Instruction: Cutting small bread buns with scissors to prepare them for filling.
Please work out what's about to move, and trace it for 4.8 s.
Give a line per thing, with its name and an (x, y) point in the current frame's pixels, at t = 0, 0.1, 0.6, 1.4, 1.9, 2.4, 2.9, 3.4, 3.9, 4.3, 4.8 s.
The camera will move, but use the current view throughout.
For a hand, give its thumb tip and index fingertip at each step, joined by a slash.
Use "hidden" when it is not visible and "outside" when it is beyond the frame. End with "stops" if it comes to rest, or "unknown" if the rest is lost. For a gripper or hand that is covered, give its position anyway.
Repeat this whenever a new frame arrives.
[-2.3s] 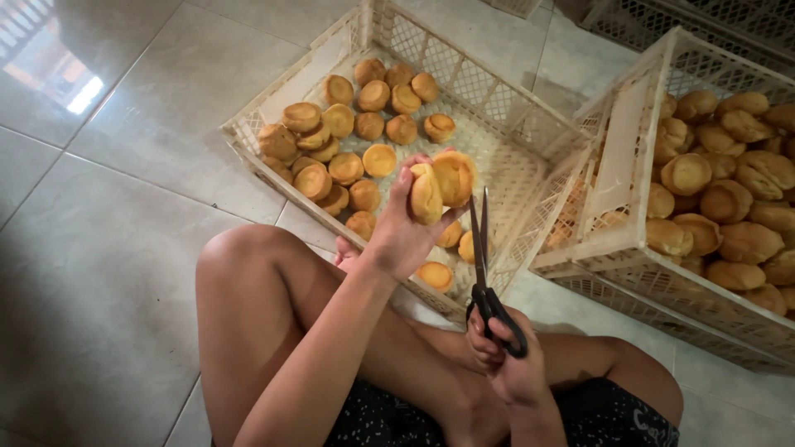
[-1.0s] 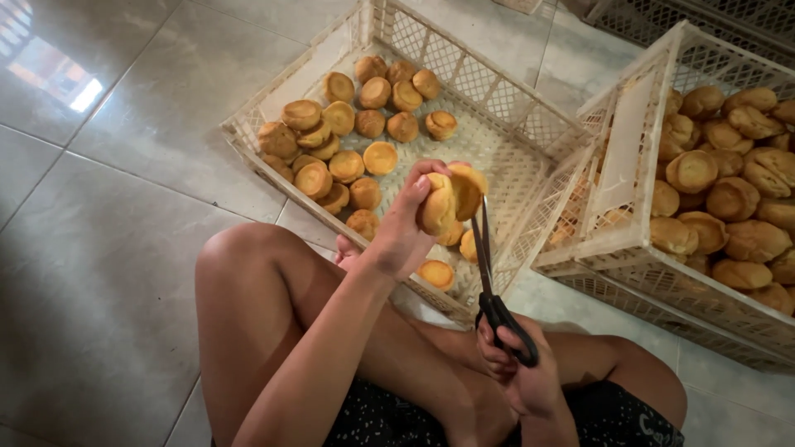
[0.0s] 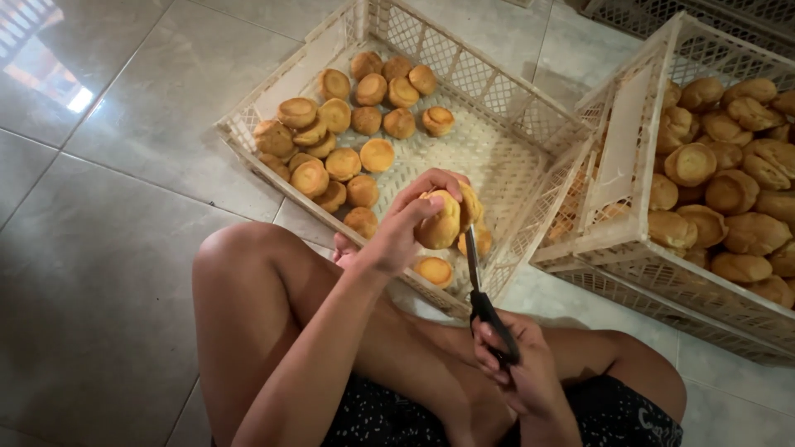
black-handled scissors: (479, 298) (480, 301) (445, 307) (446, 296) (438, 265) (443, 282) (439, 349) (462, 296) (522, 275) (565, 310) (483, 319)
pair of golden buns: (447, 214) (445, 215) (405, 176) (419, 187) (436, 197) (439, 207) (483, 165) hidden hidden hidden hidden
pair of golden buns: (467, 238) (467, 238) (467, 238) (467, 238) (467, 238) (467, 238) (467, 238) (460, 244) (480, 274) (506, 298) (451, 272)
left hand: (438, 205)/(456, 201) (437, 210)/(454, 206) (368, 156)/(397, 151) (388, 165)/(423, 168) (406, 177)/(441, 183) (428, 204)/(422, 179) (466, 149)/(470, 132) (445, 247)/(451, 229) (459, 290)/(480, 270) (493, 335)/(502, 270) (433, 258)/(448, 241)
right hand: (485, 327)/(479, 337) (486, 331)/(478, 336) (453, 342)/(446, 342) (452, 328)/(448, 330) (438, 296)/(432, 300) (440, 310)/(430, 317) (470, 403)/(454, 394) (470, 325)/(458, 330) (481, 293)/(498, 261) (513, 309)/(532, 319) (465, 321)/(482, 280)

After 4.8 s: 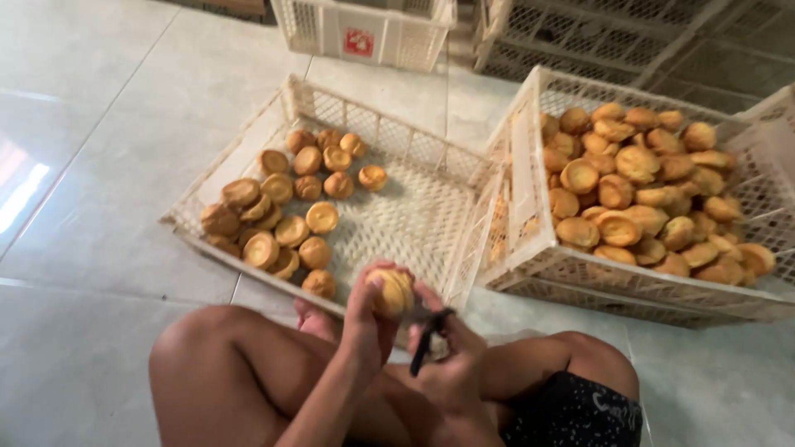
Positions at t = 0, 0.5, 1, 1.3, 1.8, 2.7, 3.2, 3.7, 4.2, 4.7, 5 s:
black-handled scissors: (429, 328) (385, 350) (384, 349) (380, 338) (372, 309) (364, 338) (378, 335) (360, 314) (353, 323) (391, 358) (413, 356)
pair of golden buns: (390, 292) (315, 254) (306, 248) (315, 252) (326, 251) (290, 248) (295, 256) (325, 259) (328, 262) (394, 236) hidden
left hand: (377, 283)/(388, 265) (293, 235)/(303, 228) (276, 233)/(290, 227) (289, 235)/(301, 233) (301, 233)/(318, 233) (264, 226)/(280, 227) (280, 230)/(295, 233) (309, 237)/(325, 244) (318, 253)/(323, 241) (383, 232)/(384, 213) (465, 172)/(454, 174)
right hand: (413, 334)/(421, 293) (397, 381)/(394, 388) (398, 384)/(399, 383) (394, 367)/(391, 370) (385, 341)/(380, 343) (377, 366)/(374, 373) (393, 363)/(395, 374) (372, 346)/(366, 345) (358, 356)/(356, 363) (403, 382)/(387, 376) (439, 406)/(417, 389)

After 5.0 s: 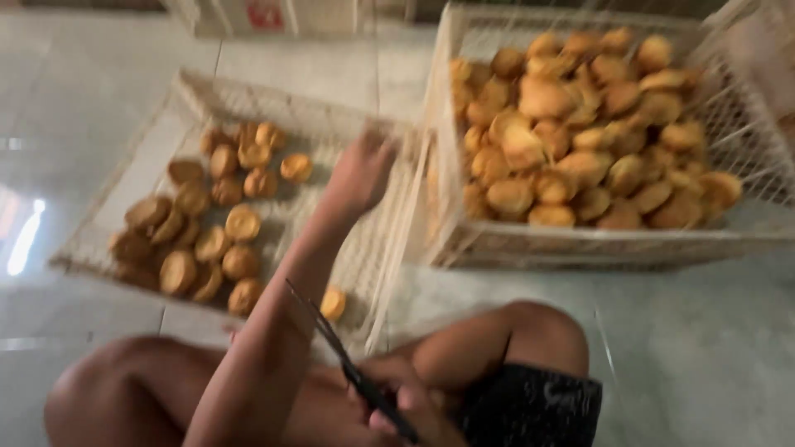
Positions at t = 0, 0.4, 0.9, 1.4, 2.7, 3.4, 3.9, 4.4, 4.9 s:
black-handled scissors: (350, 370) (368, 358) (391, 335) (411, 314) (352, 333) (344, 323) (345, 301) (344, 328) (326, 326)
small golden bun: (332, 304) (312, 237) (287, 148) (254, 197) (168, 260) (171, 262) (207, 271) (156, 255) (145, 259)
small golden bun: (296, 166) (296, 166) (296, 147) (279, 185) (218, 236) (218, 237) (253, 244) (201, 227) (190, 232)
left hand: (392, 147)/(386, 150) (327, 318)/(320, 309) (303, 168)/(303, 149) (257, 189)/(296, 187) (223, 221)/(239, 212) (226, 221)/(242, 214) (262, 227)/(280, 224) (213, 210)/(230, 199) (201, 209)/(216, 200)
right hand: (376, 425)/(361, 403) (382, 374)/(382, 400) unknown

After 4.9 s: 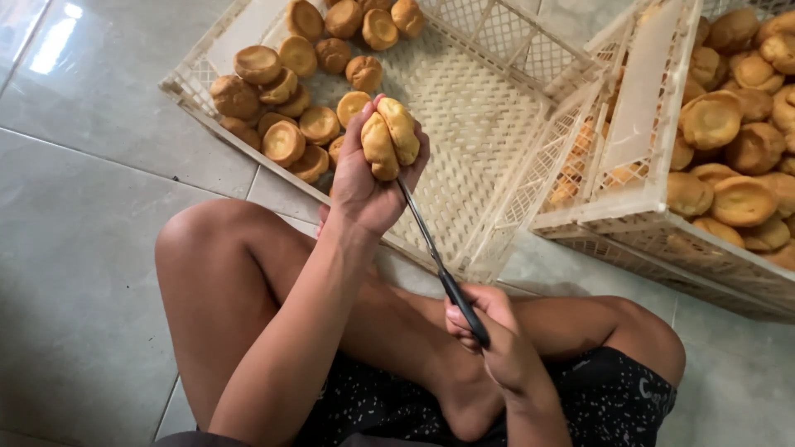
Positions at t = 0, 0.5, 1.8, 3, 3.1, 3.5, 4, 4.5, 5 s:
black-handled scissors: (443, 273) (429, 238) (478, 258) (490, 261) (489, 251) (505, 243) (579, 277) (549, 262) (488, 267)
small golden bun: (379, 147) (398, 151) hidden hidden hidden hidden hidden hidden hidden
small golden bun: (400, 130) (421, 137) hidden hidden hidden hidden hidden hidden hidden
pair of golden buns: hidden hidden hidden (365, 106) (374, 110) (454, 165) (497, 235) (492, 233) (424, 179)
small golden bun: hidden hidden hidden (364, 165) (391, 175) (472, 218) (517, 206) (493, 199) (469, 192)
left hand: (368, 103)/(384, 99) (394, 115)/(406, 116) (343, 119)/(338, 85) (378, 136)/(372, 110) (377, 126)/(390, 119) (442, 206)/(455, 157) (472, 276)/(514, 214) (485, 240)/(494, 195) (408, 151)/(426, 143)
right hand: (451, 310)/(448, 318) (424, 273)/(426, 286) (462, 298)/(460, 298) (475, 297)/(467, 288) (475, 290)/(466, 280) (478, 230)/(485, 239) (526, 278)/(542, 279) (497, 260)/(500, 258) (484, 313)/(483, 288)

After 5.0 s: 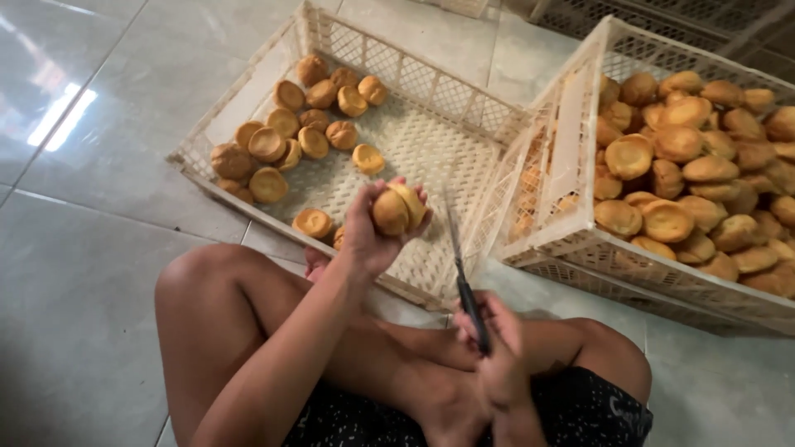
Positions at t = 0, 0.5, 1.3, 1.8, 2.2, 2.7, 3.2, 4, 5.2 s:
black-handled scissors: (462, 282) (420, 301) (419, 269) (415, 299) (408, 283) (402, 260) (456, 293) (469, 279) (419, 300)
pair of golden buns: (397, 209) (364, 189) (382, 204) (353, 175) (365, 180) (385, 190) (407, 165) hidden hidden
small golden bun: (432, 218) (412, 216) stops
pair of golden buns: hidden hidden hidden hidden hidden hidden hidden (364, 253) (373, 180)
left hand: (381, 186)/(397, 179) (341, 164)/(361, 154) (356, 177)/(381, 170) (329, 154)/(354, 144) (345, 155)/(378, 148) (371, 167)/(390, 156) (390, 128)/(414, 124) (361, 260)/(360, 257) (337, 162)/(366, 159)
right hand: (463, 324)/(460, 302) (433, 333)/(419, 327) (425, 306)/(422, 307) (418, 334)/(416, 334) (413, 319)/(411, 319) (403, 295)/(401, 302) (461, 338)/(442, 324) (471, 314)/(450, 309) (426, 329)/(418, 331)

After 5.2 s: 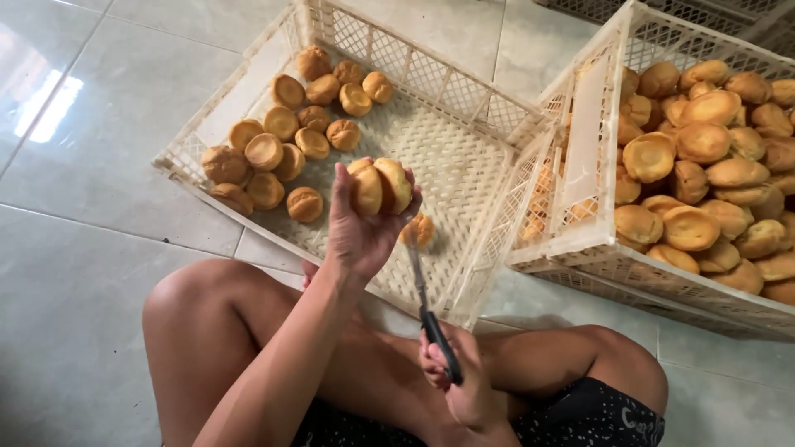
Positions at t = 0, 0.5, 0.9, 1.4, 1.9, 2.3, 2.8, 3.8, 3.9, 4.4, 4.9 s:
black-handled scissors: (425, 313) (412, 307) (415, 282) (418, 288) (425, 290) (392, 305) (389, 294) (406, 286) (404, 276) (389, 277) (413, 350)
pair of golden buns: (379, 186) (366, 182) (385, 197) (394, 204) (388, 196) (359, 170) (361, 169) (384, 188) (392, 193) (384, 193) (534, 168)
left hand: (340, 168)/(371, 162) (344, 177)/(352, 151) (364, 186)/(379, 165) (359, 177)/(389, 171) (390, 196)/(401, 171) (314, 155)/(344, 142) (317, 149)/(343, 143) (350, 160)/(369, 160) (358, 164)/(375, 165) (351, 167)/(375, 162) (491, 163)/(507, 129)
right hand: (432, 345)/(424, 346) (418, 343)/(410, 344) (417, 320)/(411, 322) (417, 320)/(415, 329) (426, 324)/(417, 324) (396, 340)/(390, 341) (390, 330)/(391, 340) (409, 327)/(405, 331) (403, 320)/(399, 323) (391, 319)/(386, 323) (414, 401)/(417, 390)

